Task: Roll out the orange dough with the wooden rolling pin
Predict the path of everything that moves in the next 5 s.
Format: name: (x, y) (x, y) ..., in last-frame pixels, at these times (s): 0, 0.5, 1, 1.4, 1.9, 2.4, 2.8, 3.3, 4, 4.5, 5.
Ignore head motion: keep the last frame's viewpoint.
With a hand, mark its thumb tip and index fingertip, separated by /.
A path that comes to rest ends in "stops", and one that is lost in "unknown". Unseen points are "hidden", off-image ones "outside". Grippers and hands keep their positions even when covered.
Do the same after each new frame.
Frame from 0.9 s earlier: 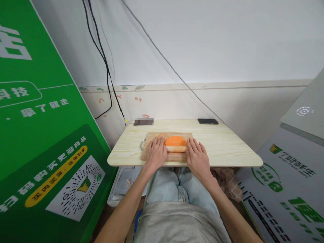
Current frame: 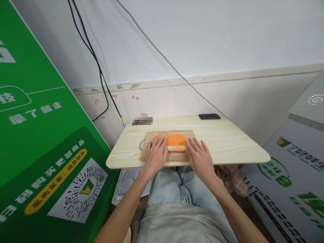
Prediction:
wooden rolling pin: (177, 148) (176, 143) (177, 140) (176, 141) (183, 134) stops
left hand: (165, 146)/(167, 138) (166, 138)/(165, 132) (170, 134)/(168, 126) (168, 133)/(166, 125) (180, 146)/(178, 133) (176, 148)/(179, 130) (178, 149)/(178, 132) (178, 148)/(178, 133) (177, 149)/(177, 138) (175, 149)/(177, 139) (175, 149)/(177, 147)
right hand: (188, 149)/(185, 140) (186, 140)/(183, 134) (185, 134)/(183, 136) (182, 141)/(177, 137) (187, 134)/(185, 131) (189, 133)/(188, 130) stops

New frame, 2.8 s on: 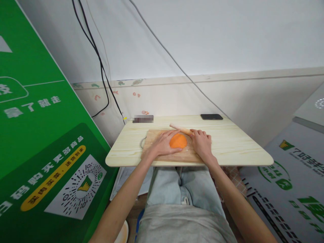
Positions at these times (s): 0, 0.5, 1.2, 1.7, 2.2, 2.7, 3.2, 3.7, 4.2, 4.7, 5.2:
left hand: (180, 149)/(181, 132) (179, 148)/(180, 133) (179, 149)/(179, 138) (176, 149)/(179, 139) (177, 149)/(178, 147) (176, 149)/(179, 151) (177, 148)/(179, 150) (176, 146)/(178, 148) (173, 147)/(178, 147) (178, 149)/(176, 139) (182, 149)/(177, 138)

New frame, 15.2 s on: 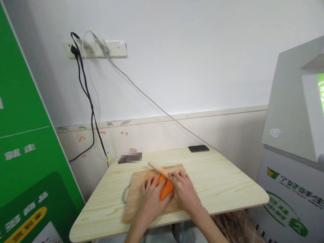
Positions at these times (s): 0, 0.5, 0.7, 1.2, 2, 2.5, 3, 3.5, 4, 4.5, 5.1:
wooden rolling pin: (164, 173) (168, 170) (165, 170) (160, 173) (160, 172) (161, 177) (161, 183) (160, 177) (160, 174) (161, 179) (162, 174)
left hand: (169, 191)/(168, 180) (167, 196)/(165, 181) (167, 195)/(166, 182) (168, 194)/(166, 182) (149, 190)/(153, 175) (148, 169)/(149, 164) (148, 175)/(148, 166) (149, 170)/(148, 161) (150, 167)/(148, 159) (150, 176)/(147, 165) (153, 169)/(152, 159)
right hand: (175, 185)/(167, 175) (177, 179)/(172, 171) (175, 180)/(171, 170) (174, 180)/(166, 172) (171, 177)/(167, 172) (168, 168)/(167, 162) (172, 174)/(172, 163) (170, 169)/(171, 159) (168, 165)/(169, 156) (170, 173)/(171, 161) (167, 166)/(166, 158)

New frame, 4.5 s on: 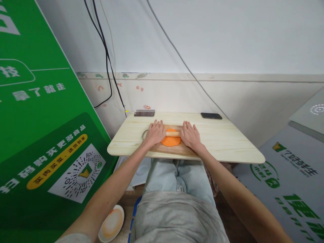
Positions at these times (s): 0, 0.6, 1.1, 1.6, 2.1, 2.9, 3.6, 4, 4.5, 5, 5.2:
wooden rolling pin: (173, 134) (173, 131) (173, 134) (173, 136) (172, 137) (172, 136) (173, 134) (172, 134) (171, 140) stops
left hand: (164, 129)/(162, 121) (166, 125)/(165, 118) (168, 121)/(166, 120) (165, 123)/(163, 120) (164, 129)/(164, 122) (165, 126)/(163, 119) (167, 120)/(165, 114) (166, 123)/(165, 116) (164, 134)/(162, 125) (164, 139)/(163, 131) (165, 135)/(164, 127)
right hand: (182, 130)/(185, 122) (179, 125)/(178, 119) (180, 127)/(182, 117) (181, 127)/(180, 121) (180, 132)/(180, 122) (179, 130)/(180, 121) (178, 122)/(181, 116) (177, 125)/(180, 117) (178, 134)/(182, 126) (178, 140)/(181, 132) (177, 135)/(180, 127)

